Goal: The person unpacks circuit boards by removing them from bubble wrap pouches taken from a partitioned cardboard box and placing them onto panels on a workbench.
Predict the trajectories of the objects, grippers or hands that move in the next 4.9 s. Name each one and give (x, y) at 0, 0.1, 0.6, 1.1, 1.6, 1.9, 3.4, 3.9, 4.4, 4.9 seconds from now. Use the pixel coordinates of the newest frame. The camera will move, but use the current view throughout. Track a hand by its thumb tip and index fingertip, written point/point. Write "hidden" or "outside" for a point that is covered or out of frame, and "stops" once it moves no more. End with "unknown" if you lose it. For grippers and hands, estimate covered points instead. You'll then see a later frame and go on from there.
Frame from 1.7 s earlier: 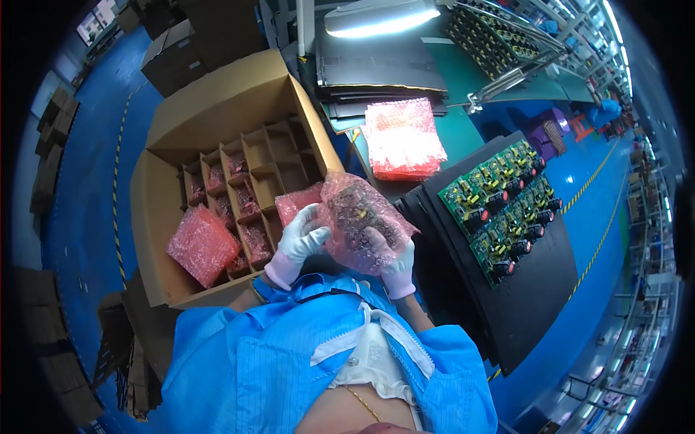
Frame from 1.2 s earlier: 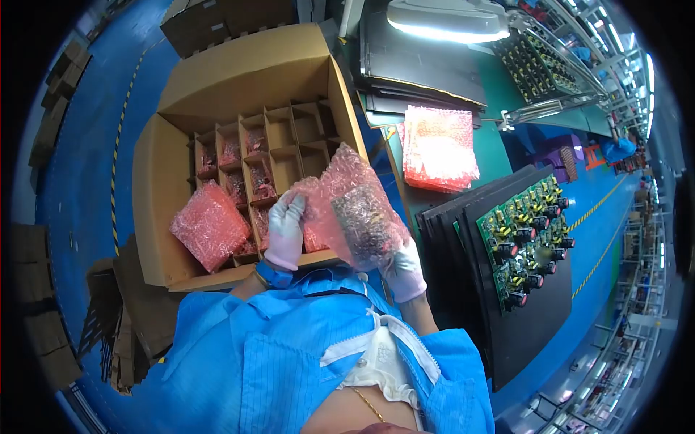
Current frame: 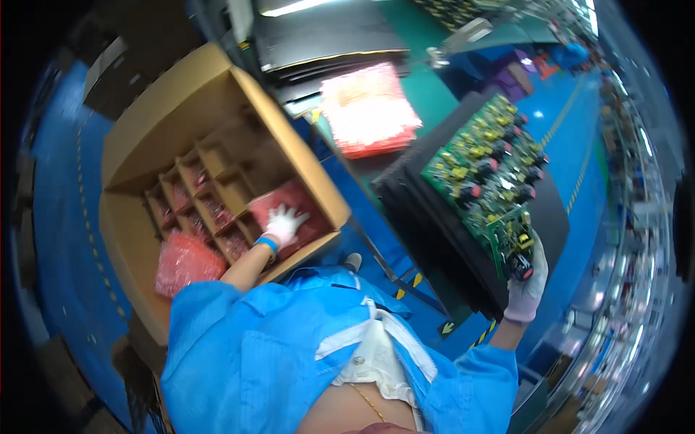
green circuit board: (511, 245) (531, 246) (549, 229) (551, 188) stops
green circuit board: hidden hidden hidden hidden hidden hidden (333, 238) (325, 237) (341, 223) (344, 204)
pink bubble wrap pouch: hidden hidden hidden hidden hidden (215, 211) (347, 233) (343, 230) (356, 223) (309, 207)
left hand: (293, 239)/(305, 213) (292, 239)/(304, 214) (307, 206)/(306, 193) (308, 209)/(307, 197) (238, 222)/(235, 217) (216, 210)/(215, 205) (316, 206)/(323, 207) (303, 210)/(305, 214) (307, 226)/(300, 209) (248, 208)/(254, 207)
right hand: (540, 249)/(529, 232) (555, 249)/(548, 236) (562, 233)/(563, 230) (557, 195)/(560, 188) (556, 227)/(562, 211) (385, 231)/(386, 220) (383, 246)/(386, 220) (373, 265)/(383, 243) (370, 249)/(357, 230) (349, 215)/(345, 200)

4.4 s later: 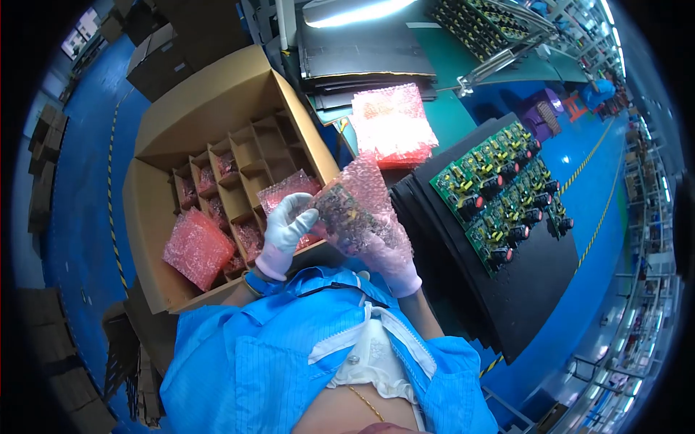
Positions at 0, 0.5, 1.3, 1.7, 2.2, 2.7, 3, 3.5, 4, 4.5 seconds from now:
green circuit board: (347, 217) (350, 199) (436, 233) (540, 260) (544, 257) (550, 234) stops
green circuit board: (250, 241) hidden hidden hidden hidden hidden hidden (254, 246) (309, 216) (352, 232)
pink bubble wrap pouch: (359, 215) (318, 194) (297, 203) (301, 212) (294, 205) stops
pink bubble wrap pouch: (250, 241) hidden hidden hidden hidden hidden hidden (255, 246) (311, 220) (353, 235)
left hand: (313, 209)/(311, 195) (265, 187)/(271, 187) (294, 207)/(299, 183) (311, 221)/(313, 201) (301, 201)/(300, 190) (255, 214)/(252, 208) (244, 229)/(245, 227) (256, 242)/(252, 235) (277, 231)/(288, 220) (329, 198)/(336, 207)
right hand: (367, 237)/(358, 220) (354, 206)/(353, 194) (462, 241)/(462, 229) (561, 272)/(559, 262) (554, 261)/(557, 256) (570, 238)/(581, 228) (507, 229)/(510, 218) (412, 229)/(413, 216) (353, 199)/(325, 195) (377, 249)/(385, 218)

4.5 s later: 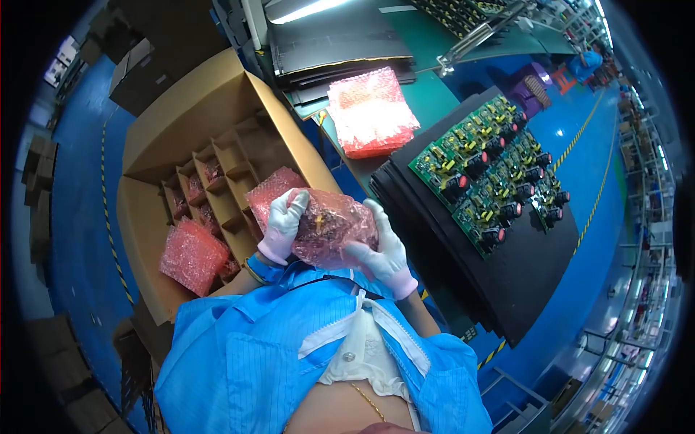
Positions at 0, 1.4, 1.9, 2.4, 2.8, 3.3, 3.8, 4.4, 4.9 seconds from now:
green circuit board: (328, 226) (327, 235) (382, 248) (528, 263) (522, 250) (537, 222) (533, 231) stops
pink bubble wrap pouch: (331, 229) (288, 200) (285, 205) (287, 208) (287, 208) (287, 208) (285, 207) hidden hidden
stack of pink bubble wrap pouches: (273, 195) (273, 195) (273, 195) (273, 195) (273, 195) (273, 195) (286, 208) (231, 138) (247, 136)
left hand: (305, 194)/(314, 201) (243, 187)/(246, 188) (265, 194)/(260, 179) (294, 213)/(293, 196) (287, 212)/(285, 198) (271, 212)/(266, 200) (273, 215)/(276, 216) (219, 145)/(223, 143) (231, 141)/(234, 141)
right hand: (356, 241)/(364, 208) (339, 228)/(342, 215) (395, 244)/(400, 232) (555, 273)/(551, 262) (544, 257)/(549, 253) (555, 232)/(566, 226) (293, 223)/(292, 215) (284, 215)/(285, 209) (282, 213)/(284, 208)

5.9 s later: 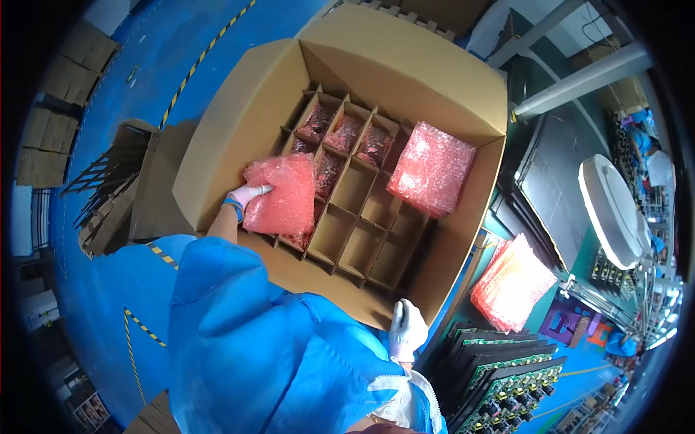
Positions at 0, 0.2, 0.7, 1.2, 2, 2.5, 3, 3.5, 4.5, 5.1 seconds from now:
green circuit board: (374, 146) (374, 146) (374, 146) (374, 146) (371, 191) (421, 348) (418, 375) (418, 355) (430, 326) (440, 404)
pink bubble wrap pouch: (374, 146) (374, 146) (374, 146) (374, 146) (374, 190) (424, 352) (427, 390) (424, 373) (432, 336) (394, 266)
stack of pink bubble wrap pouches: (280, 194) (286, 192) (448, 170) (442, 168) stops
left hand: (270, 187)/(271, 183) (277, 180)/(277, 169) (443, 150)/(439, 147) (396, 121)/(390, 118) (367, 189)/(368, 179) (428, 329)/(437, 309) (450, 350)/(442, 351) (434, 326)/(427, 324) (406, 307)/(406, 303) (386, 227)/(389, 222)
right hand: (401, 305)/(404, 303) (402, 304)/(407, 302) (407, 304)/(411, 302) (408, 302)/(414, 299) (412, 305)/(420, 295) (431, 362)/(437, 339) (446, 390)/(446, 381) (416, 388)/(420, 380) (421, 342)/(439, 332) (459, 416)/(461, 402)

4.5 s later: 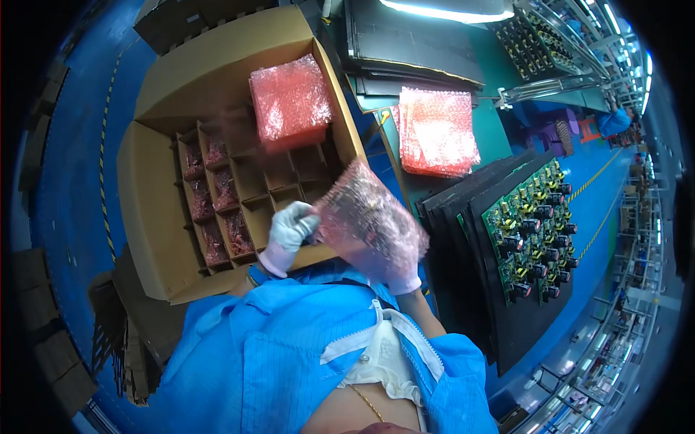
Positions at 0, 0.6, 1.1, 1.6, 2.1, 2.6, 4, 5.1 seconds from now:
green circuit board: (369, 217) (442, 278) (531, 327) (537, 307) stops
green circuit board: (238, 234) (238, 234) (238, 234) (238, 234) (238, 234) hidden (359, 233) (367, 230)
pink bubble wrap pouch: (369, 222) (322, 202) stops
pink bubble wrap pouch: (238, 234) (238, 234) (238, 234) (238, 234) (238, 234) hidden (390, 244) (380, 232)
left hand: (316, 216)/(317, 214) (292, 181)/(292, 175) (293, 175)/(283, 159) (268, 205)/(261, 195) (229, 243)/(229, 227) (241, 237)/(241, 224) (397, 208)/(412, 219) (333, 200)/(332, 210)
right hand: (373, 237)/(381, 216) (470, 275)/(463, 260) (546, 339)/(542, 332) (540, 316)/(548, 311) (494, 301)/(501, 296) (430, 269)/(433, 263) (432, 266)/(432, 263) (397, 247)/(398, 233)

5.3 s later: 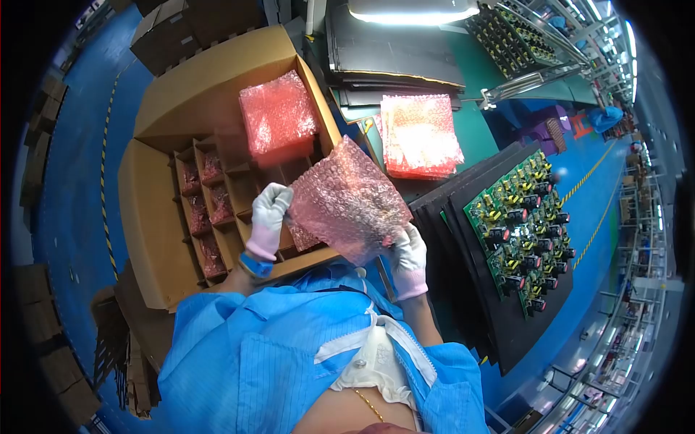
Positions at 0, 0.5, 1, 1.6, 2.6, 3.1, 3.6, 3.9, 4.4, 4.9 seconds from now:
green circuit board: (375, 222) (384, 265) (513, 330) (513, 319) hidden hidden hidden (517, 317) stops
green circuit board: (221, 205) (221, 205) (221, 205) (221, 205) (221, 205) (218, 200) (222, 205) (346, 242) (387, 245) (385, 243)
pink bubble wrap pouch: (347, 202) (316, 210) (306, 208) (306, 208) (306, 208) (306, 208) (306, 208) (306, 208) (306, 208) hidden
pink bubble wrap pouch: (221, 205) (221, 205) (221, 205) (221, 205) (221, 205) (218, 199) (222, 203) (346, 244) (395, 248) (397, 246)
left hand: (287, 190)/(287, 199) (290, 189)/(283, 187) (271, 190)/(262, 182) (281, 198)/(274, 191) (214, 240)/(213, 240) (224, 206)/(222, 197) (216, 203)/(213, 200) (306, 251)/(318, 244) (370, 207)/(373, 214) (355, 199)/(363, 204)
right hand: (395, 227)/(391, 222) (410, 263)/(412, 252) (533, 340)/(529, 332) (517, 330)/(526, 324) (312, 256)/(311, 245) (320, 260)/(321, 251) (315, 243)/(320, 225) (371, 208)/(329, 211) (429, 265)/(415, 240) (431, 264)/(439, 262)

